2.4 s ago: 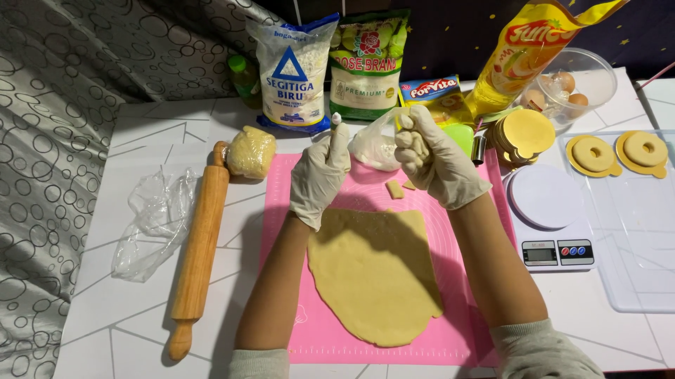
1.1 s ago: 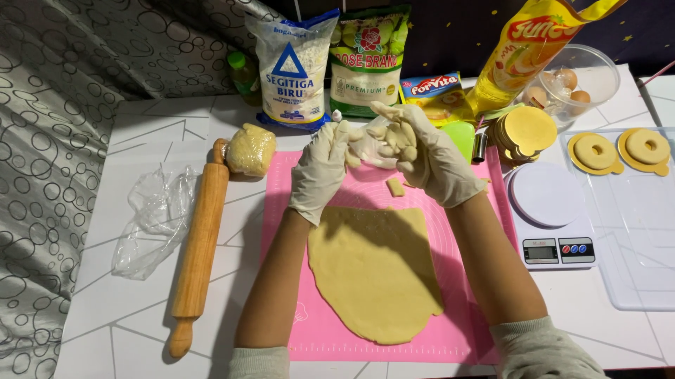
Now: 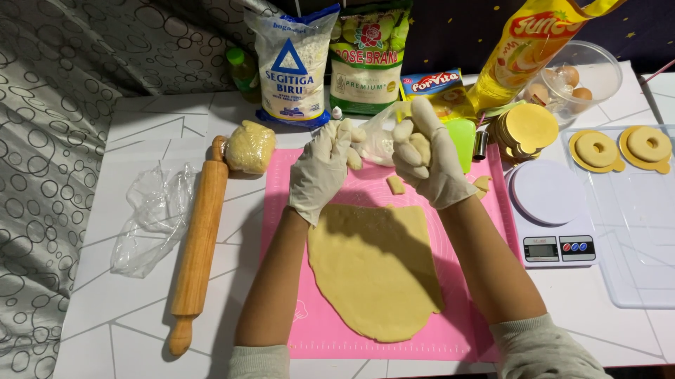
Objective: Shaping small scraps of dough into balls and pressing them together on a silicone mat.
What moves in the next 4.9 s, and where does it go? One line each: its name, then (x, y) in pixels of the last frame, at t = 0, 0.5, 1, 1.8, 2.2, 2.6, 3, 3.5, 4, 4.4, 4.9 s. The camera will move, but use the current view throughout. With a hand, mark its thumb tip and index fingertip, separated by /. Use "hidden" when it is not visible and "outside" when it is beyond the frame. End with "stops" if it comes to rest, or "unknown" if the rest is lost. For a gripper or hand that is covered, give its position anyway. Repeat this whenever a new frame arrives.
small dough ball: (420, 147) (422, 146) (349, 149) (329, 149) (320, 146) (323, 149) (318, 150) (327, 142) (320, 153) (326, 150) (322, 156)
left hand: (351, 132)/(355, 135) (351, 135)/(358, 136) (326, 110)/(351, 116) (311, 110)/(338, 131) (314, 115)/(333, 134) (317, 113)/(332, 143) (309, 113)/(327, 133) (313, 120)/(331, 116) (309, 113)/(335, 139) (306, 113)/(337, 125) (314, 110)/(326, 135)
right hand: (418, 96)/(396, 134) (434, 94)/(409, 142) (375, 148)/(363, 120) (446, 94)/(426, 77) (443, 102)/(424, 84) (445, 94)/(426, 91) (467, 87)/(425, 109) (436, 132)/(422, 97) (438, 127)/(421, 114) stops

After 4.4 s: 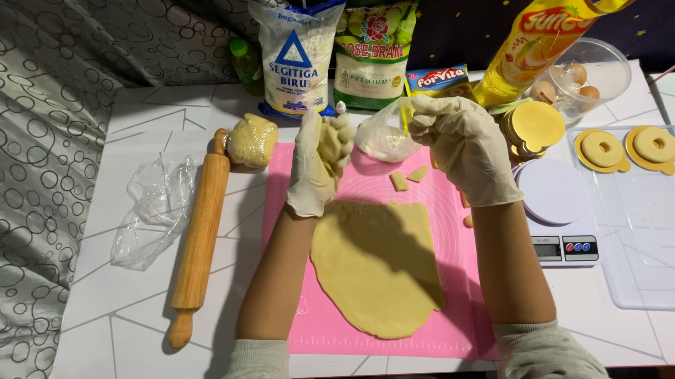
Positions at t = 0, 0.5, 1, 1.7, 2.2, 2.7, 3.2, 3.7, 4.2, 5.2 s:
small dough ball: (329, 144) (325, 150) (329, 141) (333, 150) (318, 151) (327, 139) (336, 150) (334, 140) (340, 141) (371, 115)
left hand: (309, 107)/(341, 119) (318, 104)/(330, 129) (327, 103)/(343, 112) (331, 108)/(348, 123) (309, 108)/(320, 145) (318, 104)/(344, 98) (337, 110)/(350, 111) (323, 109)/(345, 110) (323, 119)/(344, 109) (361, 121)/(357, 115)
right hand: (441, 124)/(427, 113) (440, 123)/(425, 114) (439, 124)/(423, 114) (433, 127)/(419, 118) (435, 128)/(420, 116) (435, 128)/(417, 115) (432, 129)/(415, 116) (425, 133)/(406, 119) (394, 135)/(381, 117) (363, 144)/(383, 91)

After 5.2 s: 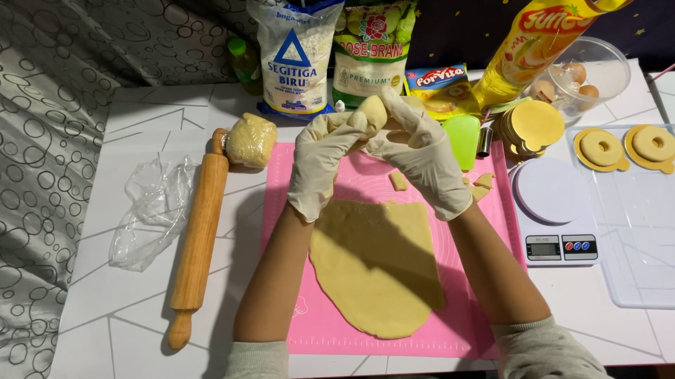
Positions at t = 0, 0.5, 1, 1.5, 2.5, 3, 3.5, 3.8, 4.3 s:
small dough ball: (370, 115) (381, 125) (380, 129) (382, 127) (384, 127) (380, 130) stops
left hand: (360, 120)/(356, 114) (356, 121)/(359, 123) (367, 133)/(365, 125) (378, 126)/(371, 123) (363, 111)/(371, 118) (368, 130)/(372, 125) (368, 138)/(368, 125) (368, 142)/(367, 133) (395, 140)/(388, 127)
right hand: (362, 144)/(382, 90) (361, 143)/(373, 100) (394, 115)/(390, 145) (381, 121)/(375, 130) (382, 126)/(376, 138) (371, 134)/(363, 135) (377, 130)/(370, 145) (377, 125)/(362, 130) (386, 126)/(381, 135)

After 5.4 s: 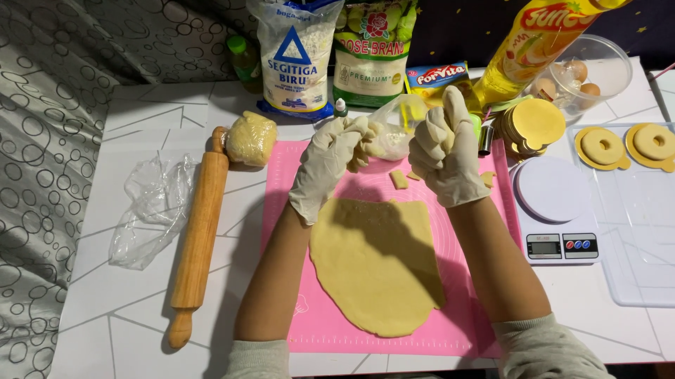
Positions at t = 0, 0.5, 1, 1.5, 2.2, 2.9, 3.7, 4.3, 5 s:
small dough ball: (445, 138) (435, 140) (434, 132) (426, 133) (422, 138) (404, 137) (428, 143) (427, 140) (422, 146)
left hand: (363, 128)/(365, 129) (362, 125)/(364, 136) (361, 122)/(367, 131) (360, 121)/(368, 131) (362, 122)/(369, 136) (358, 127)/(363, 143) (363, 126)/(366, 141) (355, 126)/(366, 136) (352, 117)/(361, 146)
right hand: (453, 88)/(444, 135) (434, 93)/(417, 119) (443, 92)/(413, 125) (430, 98)/(409, 124) (429, 96)/(403, 117) (412, 102)/(392, 102) (433, 95)/(413, 130) (438, 92)/(412, 124) (425, 101)/(397, 112)

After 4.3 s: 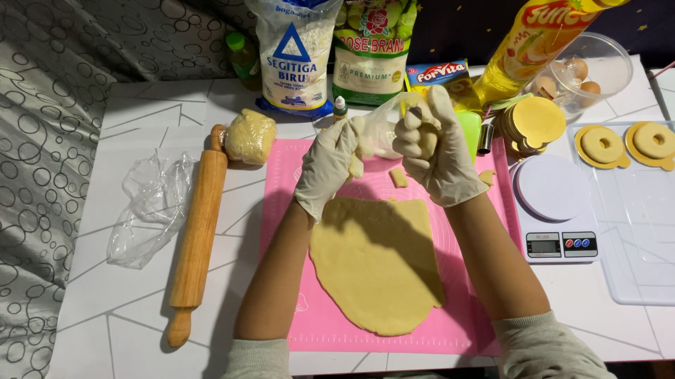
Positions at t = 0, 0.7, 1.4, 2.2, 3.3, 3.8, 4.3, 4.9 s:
small dough ball: (427, 138) (422, 144) (421, 141) (425, 139) (402, 137) (423, 139) stops
right hand: (438, 90)/(412, 121) (425, 99)/(397, 109) (414, 98)/(402, 122) (423, 94)/(407, 127) (409, 104)/(390, 102) (431, 96)/(403, 115) (427, 94)/(399, 125) (423, 96)/(390, 107)

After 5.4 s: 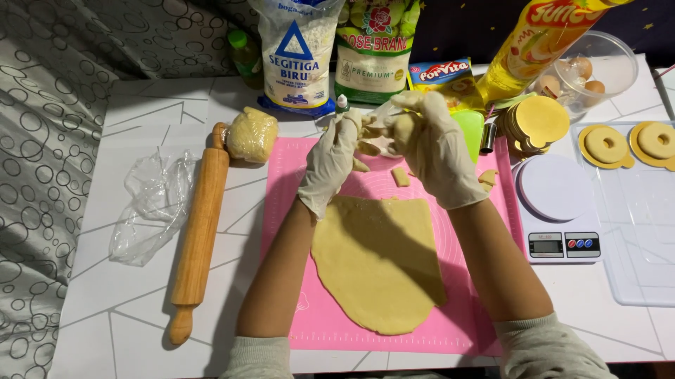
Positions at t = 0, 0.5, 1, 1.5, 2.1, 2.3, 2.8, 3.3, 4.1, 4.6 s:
small dough ball: (405, 131) (323, 146) (319, 143) (334, 144) (331, 137) (348, 128) (335, 143) (339, 133) (338, 128) (324, 150)
left hand: (359, 109)/(354, 111) (321, 96)/(332, 129) (309, 102)/(326, 125) (329, 100)/(343, 100) (322, 105)/(347, 123) (327, 106)/(355, 95) (331, 107)/(346, 119) (333, 103)/(354, 105) (330, 101)/(352, 97) (316, 98)/(320, 141)
right hand: (429, 93)/(394, 103) (418, 128)/(400, 81) (474, 102)/(447, 66) (468, 93)/(458, 114) (422, 98)/(401, 111) (383, 119)/(376, 131) (410, 124)/(392, 133) (405, 130)/(390, 136) (402, 131)/(391, 148) (402, 132)/(391, 148)

